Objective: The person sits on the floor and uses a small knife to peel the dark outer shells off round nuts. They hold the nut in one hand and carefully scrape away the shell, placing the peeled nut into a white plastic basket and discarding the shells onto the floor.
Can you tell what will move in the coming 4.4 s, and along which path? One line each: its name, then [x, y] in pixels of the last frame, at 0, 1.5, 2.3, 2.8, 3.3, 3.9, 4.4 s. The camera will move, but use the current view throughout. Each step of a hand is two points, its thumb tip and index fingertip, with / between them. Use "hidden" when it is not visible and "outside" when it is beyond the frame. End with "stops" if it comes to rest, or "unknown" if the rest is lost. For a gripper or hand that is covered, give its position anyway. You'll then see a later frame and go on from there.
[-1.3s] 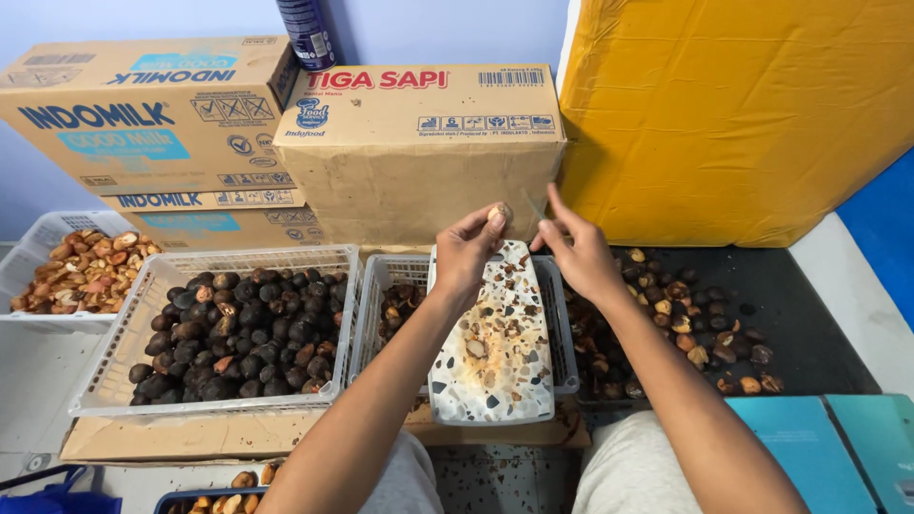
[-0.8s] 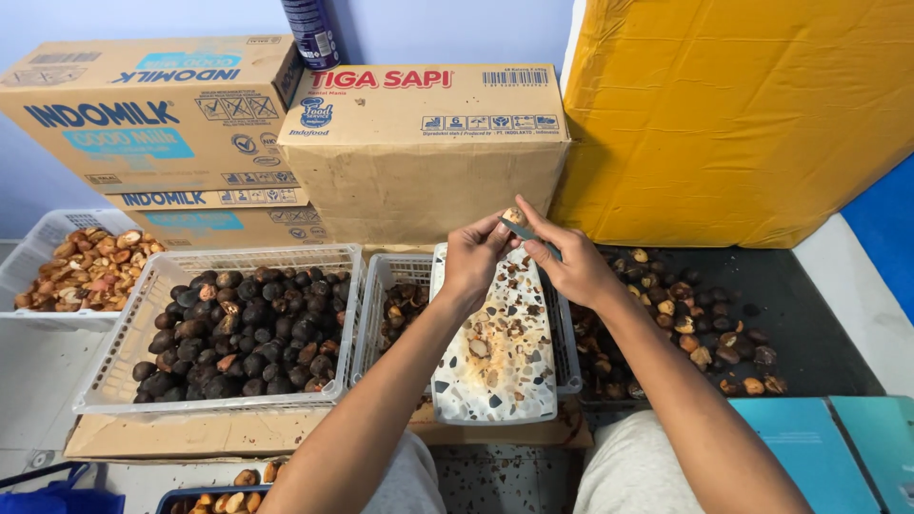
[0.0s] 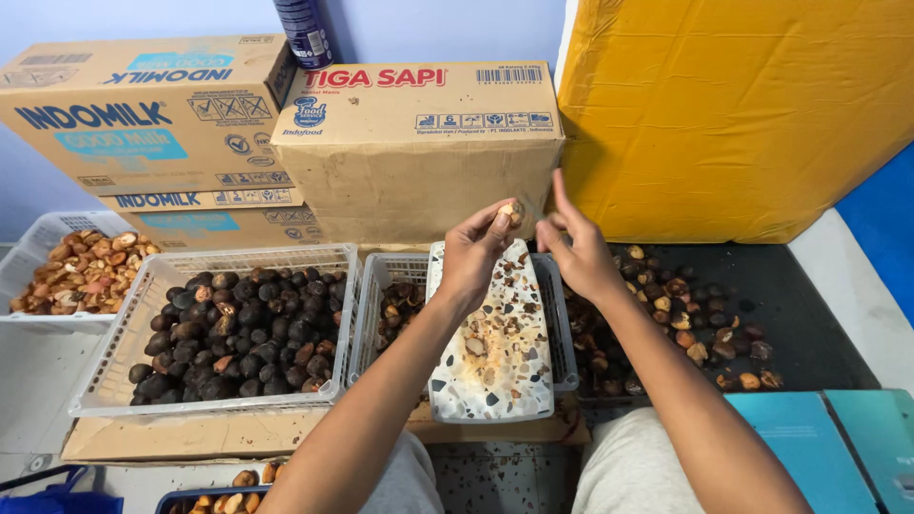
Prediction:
small teal-handled knife: [547, 226] [535, 219] [542, 228] [504, 308] [467, 352] [529, 261] [546, 239]
pale nut half: [513, 213] [515, 222] [517, 229] [277, 387] hidden hidden hidden
pale nut half: [476, 346] [476, 346] [476, 346] [476, 346] [487, 313] [503, 270] [502, 239]
left hand: [508, 212]/[509, 199] [508, 218]/[513, 205] [522, 234]/[521, 218] [281, 397]/[278, 387] unknown
right hand: [544, 220]/[554, 174] [530, 226]/[519, 204] [538, 224]/[523, 200] [503, 314]/[479, 307] [484, 370]/[465, 353] [497, 280]/[492, 255] [527, 235]/[512, 221]

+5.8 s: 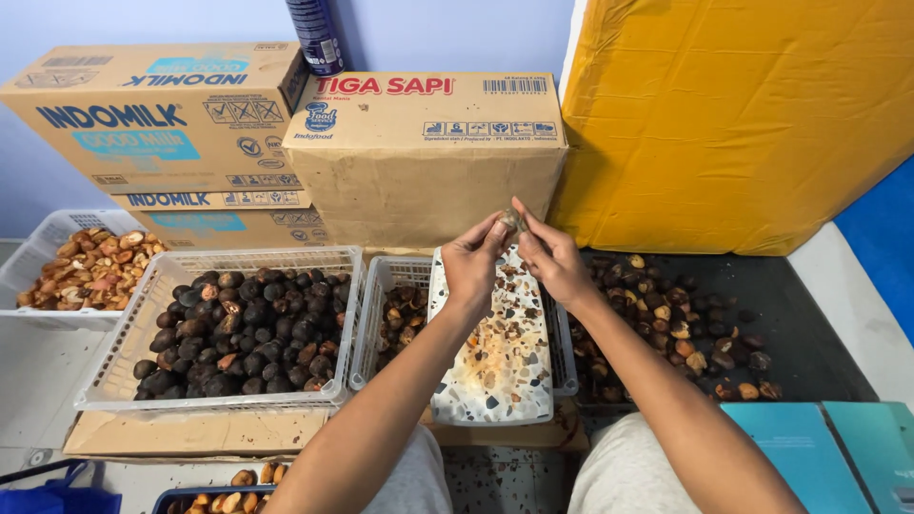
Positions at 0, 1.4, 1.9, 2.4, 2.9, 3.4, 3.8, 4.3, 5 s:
pale nut half: [507, 220] [505, 222] [507, 222] [501, 215] [503, 233] [505, 228] [494, 234] [498, 221] [513, 226]
right hand: [525, 234]/[517, 205] [514, 231]/[511, 204] [522, 227]/[514, 205] [534, 220]/[536, 184] [516, 241]/[506, 213] [523, 237]/[520, 203] [513, 246]/[505, 219] [536, 227]/[550, 188] [520, 231]/[515, 219]

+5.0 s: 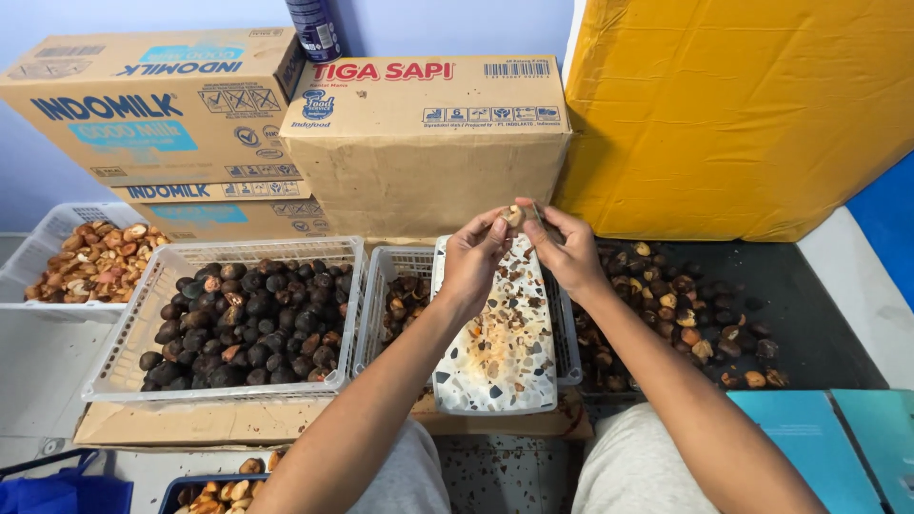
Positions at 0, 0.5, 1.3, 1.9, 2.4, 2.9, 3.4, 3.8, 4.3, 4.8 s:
small teal-handled knife: [546, 226] [548, 225] [554, 234] [529, 231] [537, 248] [528, 228] [524, 233] [521, 233] [531, 219] [524, 230]
pale nut half: [514, 216] [511, 218] [513, 225] [503, 218] [514, 218] [496, 212] [501, 216] [500, 217] [511, 216] [506, 212]
right hand: [522, 220]/[516, 208] [526, 220]/[528, 223] [528, 222]/[526, 223] [522, 230]/[508, 204] [529, 222]/[519, 200] [525, 230]/[515, 201] [520, 234]/[511, 203] [519, 236]/[509, 200] [527, 224]/[519, 203] [515, 232]/[508, 195]

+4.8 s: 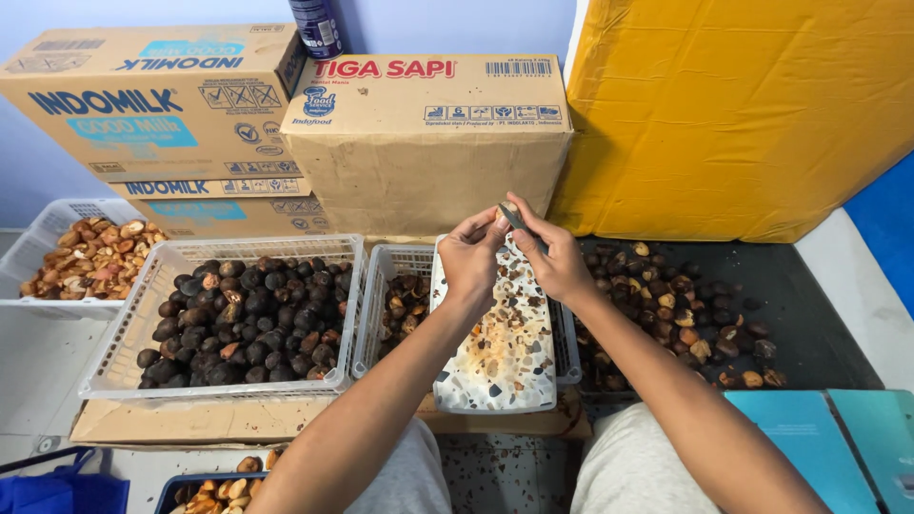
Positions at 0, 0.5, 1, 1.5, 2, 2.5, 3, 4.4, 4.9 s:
right hand: [516, 230]/[510, 193] [529, 225]/[522, 191] [522, 227]/[514, 189] [529, 226]/[517, 199] [518, 233]/[510, 190] [520, 232]/[515, 202] [523, 228]/[514, 197] [528, 222]/[521, 199] [535, 234]/[522, 205]

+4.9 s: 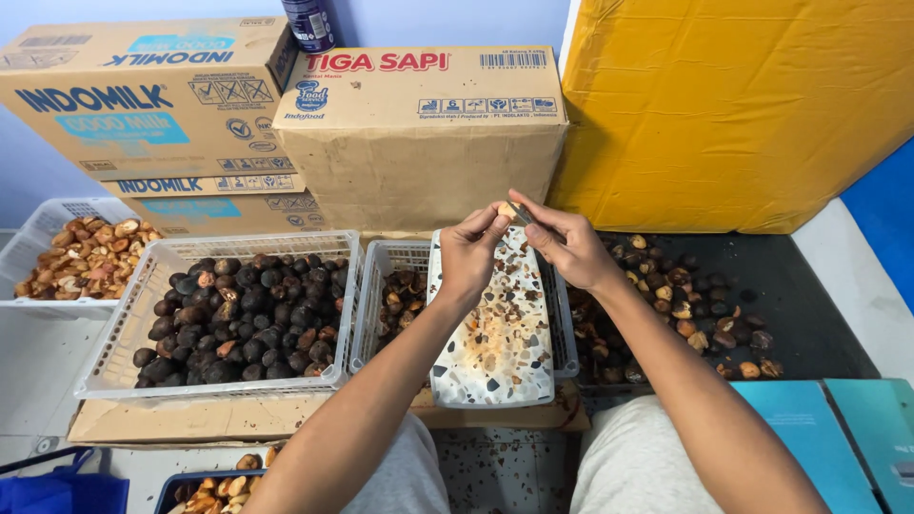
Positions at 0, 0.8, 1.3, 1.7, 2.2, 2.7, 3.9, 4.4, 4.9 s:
small teal-handled knife: [533, 220] [548, 235] [531, 291] [535, 285] [616, 272] [699, 308] [697, 311] [662, 290] [650, 284]
pale nut half: [507, 210] [513, 225] [314, 239] hidden hidden hidden hidden hidden hidden
left hand: [513, 214]/[506, 195] [516, 229]/[512, 209] [319, 245]/[313, 233] [225, 434]/[224, 443] [575, 441]/[588, 432] [553, 433]/[564, 428] [594, 468]/[588, 475] [598, 473]/[596, 484] [603, 484]/[589, 484]
right hand: [529, 227]/[516, 197] [543, 203]/[531, 183] [509, 300]/[515, 249] [527, 291]/[519, 270] [607, 273]/[602, 287] [694, 321]/[678, 322] [702, 322]/[696, 308] [656, 301]/[669, 306] [649, 292]/[652, 273]

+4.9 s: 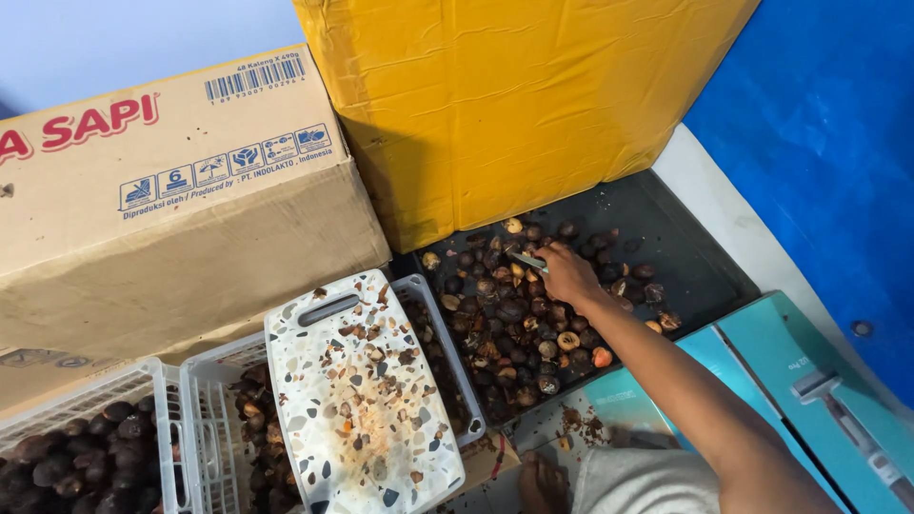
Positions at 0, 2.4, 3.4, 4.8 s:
small teal-handled knife: [537, 264] [507, 247] [378, 345] [373, 407]
round dark-shelled nut: hidden hidden [327, 385] [350, 413]
left hand: [557, 479]/[545, 482] outside/[322, 490] [303, 431]/[317, 390] [328, 430]/[340, 402]
right hand: [539, 273]/[536, 250] [511, 259]/[512, 238] [347, 395]/[340, 359] [373, 428]/[380, 430]

